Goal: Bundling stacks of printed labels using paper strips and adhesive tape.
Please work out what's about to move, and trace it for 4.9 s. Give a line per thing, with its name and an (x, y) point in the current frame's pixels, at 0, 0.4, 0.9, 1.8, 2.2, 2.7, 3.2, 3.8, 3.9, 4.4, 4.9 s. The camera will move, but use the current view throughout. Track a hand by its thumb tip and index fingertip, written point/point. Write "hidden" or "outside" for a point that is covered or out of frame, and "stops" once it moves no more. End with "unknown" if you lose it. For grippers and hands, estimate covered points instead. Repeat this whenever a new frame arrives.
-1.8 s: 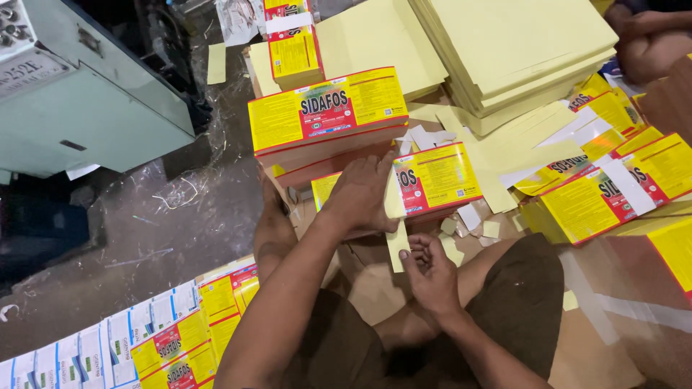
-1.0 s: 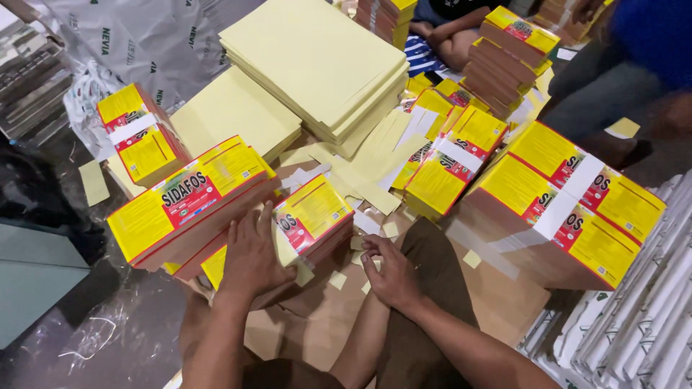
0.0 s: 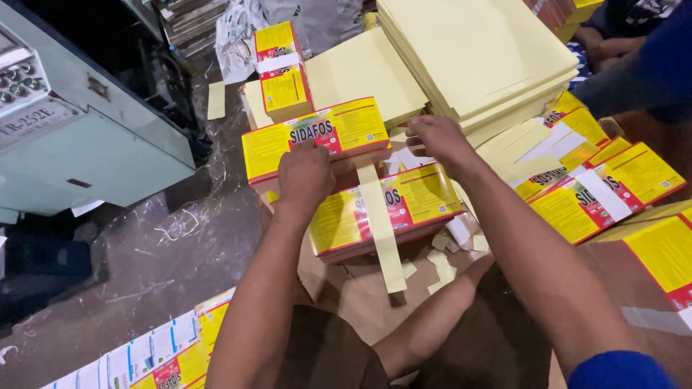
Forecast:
stack of yellow and red SIDAFOS labels: (315, 136) (313, 134) (315, 136) (319, 135) (315, 132) (316, 135) (312, 148) (380, 336) (388, 343) stops
left hand: (323, 165)/(322, 162) (329, 163)/(321, 160) (327, 163)/(319, 161) (310, 158)/(316, 145) (309, 154)/(316, 143) (322, 170)/(319, 151) (231, 243)/(277, 220) (287, 348)/(312, 337) (296, 351)/(319, 336) (314, 350)/(335, 339) (325, 345)/(347, 331)
right hand: (412, 120)/(407, 119) (384, 122)/(381, 132) (383, 110)/(381, 121) (344, 86)/(339, 99) (342, 93)/(340, 101) (354, 112)/(359, 111) (359, 136)/(349, 120) (455, 321)/(437, 303) (456, 327)/(440, 311) (427, 297)/(399, 299) (406, 302)/(379, 310)

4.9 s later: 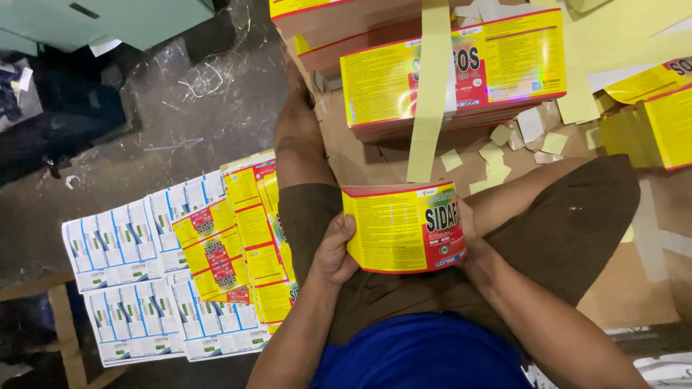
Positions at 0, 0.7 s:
right hand: (442, 188)/(410, 194) (456, 193)/(426, 196)

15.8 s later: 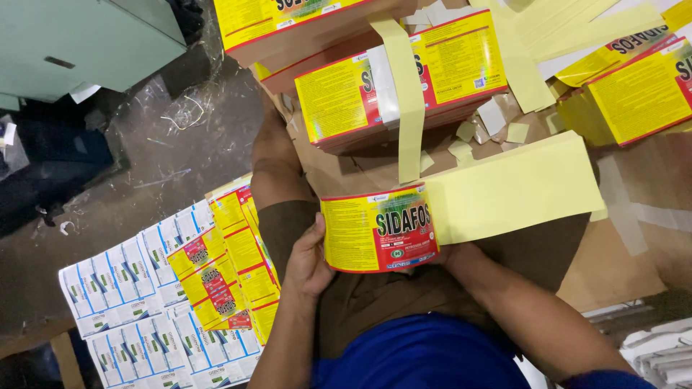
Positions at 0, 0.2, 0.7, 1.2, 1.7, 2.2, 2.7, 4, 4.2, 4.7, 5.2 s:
left hand: (317, 216)/(340, 210) (316, 219)/(337, 213) (320, 217)/(342, 214) (324, 219)/(350, 214) (336, 216)/(364, 209) (340, 224)/(370, 216) (336, 224)/(359, 215) (331, 223)/(360, 215) (338, 227)/(362, 216) (346, 231)/(370, 221) (358, 225)/(385, 218)
right hand: (426, 188)/(392, 197) (423, 205)/(393, 199) (421, 193)/(392, 199) unknown

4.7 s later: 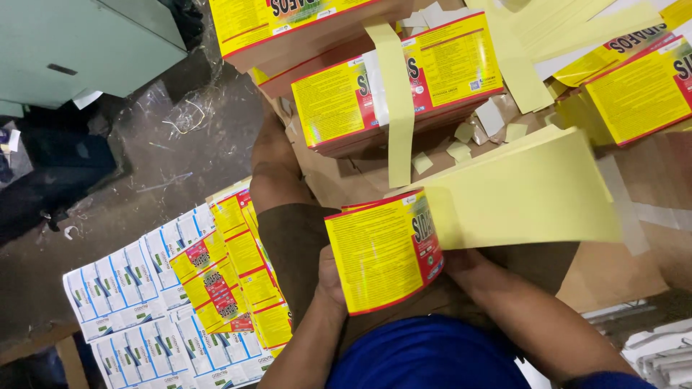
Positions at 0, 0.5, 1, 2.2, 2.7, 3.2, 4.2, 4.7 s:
stack of yellow and red SIDAFOS labels: (409, 240) (415, 241) (408, 234) (422, 226) (417, 230) (394, 222) (399, 224) (411, 214)
left hand: (348, 236)/(372, 227) (360, 231)/(387, 224) (341, 232)/(362, 220) (360, 208)/(389, 202) (341, 208)/(369, 200) (301, 208)/(334, 201) (321, 222)/(329, 218) (322, 207)/(337, 204)

